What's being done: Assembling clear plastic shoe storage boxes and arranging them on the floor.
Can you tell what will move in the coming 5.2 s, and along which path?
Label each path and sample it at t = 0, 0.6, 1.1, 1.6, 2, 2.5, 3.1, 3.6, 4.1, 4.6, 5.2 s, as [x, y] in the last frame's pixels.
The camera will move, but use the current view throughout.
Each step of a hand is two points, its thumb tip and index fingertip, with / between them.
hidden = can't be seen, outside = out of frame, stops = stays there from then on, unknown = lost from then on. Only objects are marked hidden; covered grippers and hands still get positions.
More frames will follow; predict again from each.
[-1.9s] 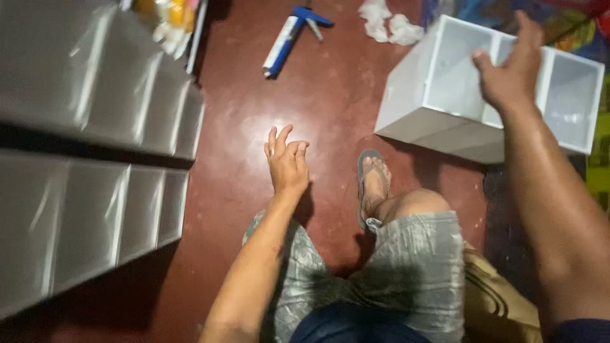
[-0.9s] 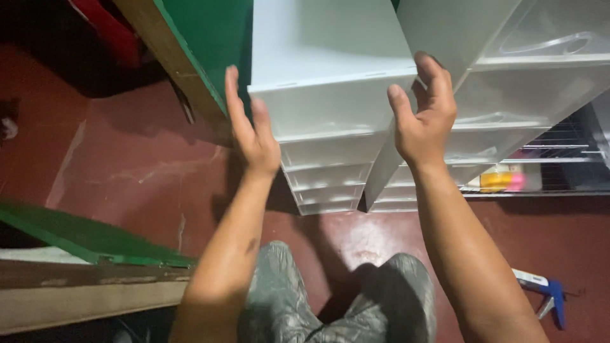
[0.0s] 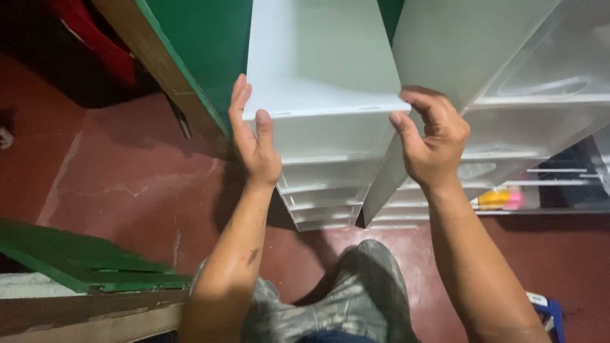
stack of clear plastic shoe boxes: [324, 191] [326, 196] [350, 208] [357, 197] [355, 196] [351, 185] [356, 189] [370, 183] [376, 179] [369, 187] [369, 200]
clear plastic shoe box: [324, 95] [324, 102] [332, 129] [363, 103] [347, 112] [338, 131] [342, 140] [366, 125] [384, 117] [407, 125] [363, 174]
clear plastic shoe box: [326, 174] [330, 181] [333, 205] [335, 188] [339, 185] [334, 182] [337, 186] [360, 174] [368, 166] [379, 173] hidden
left hand: [261, 114]/[249, 87] [273, 122]/[239, 91] [249, 170]/[234, 132] [279, 186]/[242, 154] [287, 217]/[263, 195] [280, 224]/[271, 205] [285, 220]/[276, 208] [289, 218]/[283, 215] [288, 211]/[284, 204] [302, 172]/[303, 174] [287, 194]/[301, 200]
right hand: [393, 113]/[403, 99] [391, 123]/[409, 99] [394, 146]/[413, 117] [419, 162]/[433, 156] [370, 221]/[389, 218] [291, 212]/[299, 211] [296, 214]/[304, 213] [399, 198]/[415, 198] [399, 184]/[410, 181] [395, 196]/[386, 197] [376, 188]/[364, 193]

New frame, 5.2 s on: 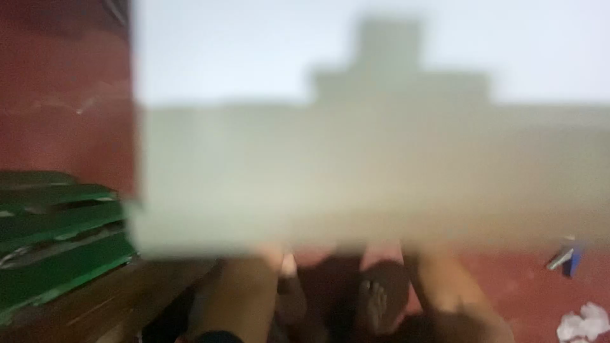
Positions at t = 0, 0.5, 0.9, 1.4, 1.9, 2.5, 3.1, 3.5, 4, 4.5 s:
stack of clear plastic shoe boxes: [372, 143] [360, 178] [343, 157] [332, 237] [359, 229] [373, 236] [370, 245] [393, 236] [422, 238] [466, 258]
clear plastic shoe box: [372, 124] [358, 163] [339, 137] [320, 107] [336, 96] [349, 99] [355, 101] [347, 126] [362, 142] [266, 153]
clear plastic shoe box: hidden hidden hidden [334, 204] [365, 188] [378, 197] [374, 205] [396, 215] [429, 212] [418, 193]
left hand: [279, 145]/[295, 148] [242, 219]/[263, 217] [243, 261]/[264, 257] [285, 249]/[299, 246] [292, 252]/[306, 250] [292, 262]/[310, 252] [175, 150]/[186, 129] [207, 148]/[232, 133] [232, 173]/[252, 158] [255, 208]/[271, 193]
right hand: [388, 150]/[371, 151] [378, 192]/[364, 194] [381, 221]/[367, 222] [379, 235]/[370, 240] [419, 217]/[399, 214] [430, 213]/[412, 199] [426, 209]/[423, 196] [432, 205]/[425, 196] [455, 204]/[451, 193] [556, 195]/[534, 196]

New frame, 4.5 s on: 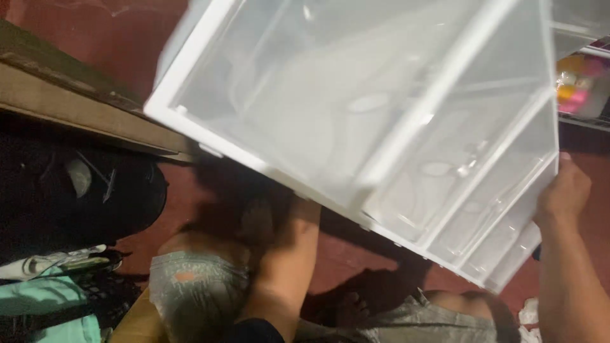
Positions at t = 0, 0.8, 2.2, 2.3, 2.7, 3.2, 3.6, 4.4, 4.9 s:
stack of clear plastic shoe boxes: [477, 205] [475, 201] [448, 172] [452, 169] [464, 173] [450, 160] [443, 152] [444, 154] [453, 160]
clear plastic shoe box: [305, 86] [304, 84] [288, 103] [292, 106] [300, 94] [297, 91] [294, 93] [299, 92] [306, 83]
clear plastic shoe box: [443, 143] [369, 117] [348, 116] [353, 116] [365, 115] [351, 110] [343, 108] [349, 109] [352, 108]
left hand: [284, 139]/[298, 130] [331, 177]/[340, 175] [354, 158]/[341, 157] [357, 158]/[342, 156] [257, 91]/[251, 88] [300, 122]/[252, 84] [313, 132]/[249, 90] [311, 129]/[258, 87] [312, 128]/[262, 85]
right hand: [568, 159]/[545, 162] [543, 148]/[544, 158] [383, 93]/[392, 70] unknown

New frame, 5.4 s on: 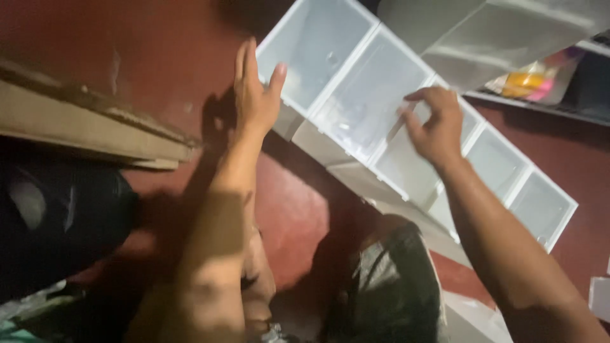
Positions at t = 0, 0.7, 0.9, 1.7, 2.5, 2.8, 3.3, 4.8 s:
stack of clear plastic shoe boxes: [472, 176] [560, 209] [570, 212] [583, 216] [505, 181] stops
clear plastic shoe box: [313, 52] [382, 124] [377, 121] [382, 121] [339, 83] [322, 83] [324, 79] [318, 87]
clear plastic shoe box: [370, 95] [436, 161] [433, 158] [440, 167] [412, 157] [408, 151] stops
left hand: [282, 67]/[248, 37] [377, 178]/[376, 134] [389, 202]/[407, 149] [387, 200]/[401, 140] [278, 102]/[270, 58] [278, 79]/[254, 43] [277, 66]/[259, 41] [286, 77]/[263, 45]
right hand: [403, 111]/[411, 99] [447, 110]/[455, 87] [434, 98]/[435, 86] [441, 84]/[445, 66] [403, 84]/[404, 81] [366, 121]/[377, 83] [284, 136]/[285, 109] [356, 124]/[360, 84]

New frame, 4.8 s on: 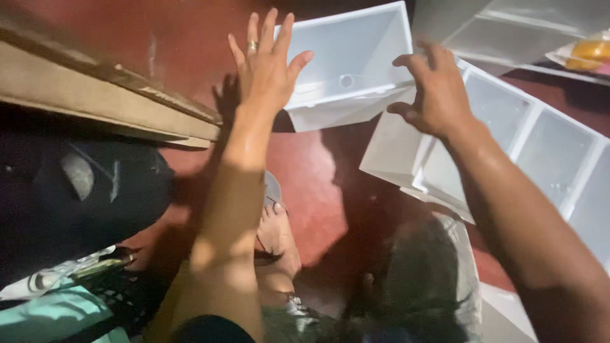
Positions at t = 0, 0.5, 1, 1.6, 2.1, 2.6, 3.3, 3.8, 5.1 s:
clear plastic shoe box: [345, 65] [356, 61] [359, 66] [355, 60] [353, 67] [308, 56] [307, 53] [286, 46] [295, 59]
left hand: [310, 54]/[286, 17] [384, 105]/[376, 26] [380, 111]/[371, 28] [384, 112]/[377, 29] [381, 71]/[371, 23] [307, 33]/outside [350, 88]/[318, 7] [321, 66]/[271, 4] [312, 92]/[280, 13]
right hand: [385, 108]/[393, 63] [401, 105]/[413, 71] [412, 107]/[429, 88] [407, 108]/[419, 100] [402, 116]/[416, 95] [342, 137]/[355, 117] [349, 103]/[354, 100] [315, 126]/[317, 112] [360, 64]/[357, 62]

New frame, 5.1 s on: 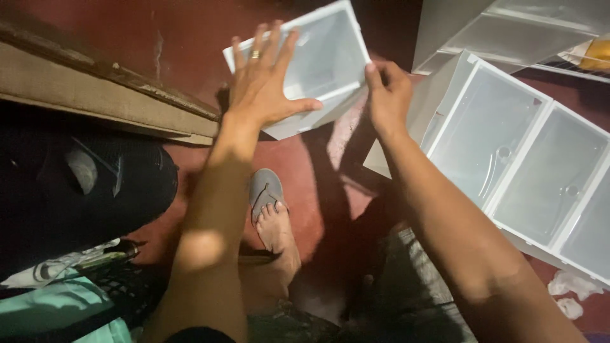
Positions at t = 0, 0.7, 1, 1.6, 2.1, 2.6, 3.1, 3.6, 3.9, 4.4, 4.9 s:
stack of clear plastic shoe boxes: [543, 181] [543, 181] [543, 181] [543, 181] outside outside outside outside outside outside outside
clear plastic shoe box: [303, 69] [307, 68] [301, 69] [345, 40] [388, 40] stops
clear plastic shoe box: [462, 133] [462, 133] [462, 133] [462, 133] [494, 136] [486, 144] [484, 141] [493, 136] [497, 135] [508, 133] [494, 140]
left hand: [321, 103]/[287, 24] [289, 63]/[247, 29] [338, 67]/[300, 13] [423, 78]/[429, 25] [475, 62]/[476, 45] [478, 67]/[483, 59] [504, 184]/[546, 124] [482, 216]/[525, 169] [470, 211]/[520, 177] [489, 98]/[486, 59] [460, 58]/[475, 67]
right hand: [371, 71]/[368, 69] [379, 75]/[380, 71] [371, 89]/[371, 92] [559, 85]/[563, 72] [585, 111]/[602, 93] [570, 112]/[571, 104] [563, 110]/[567, 113] [578, 102]/[578, 98] [566, 93]/[572, 90] [551, 96]/[588, 71] [449, 133]/[537, 85]

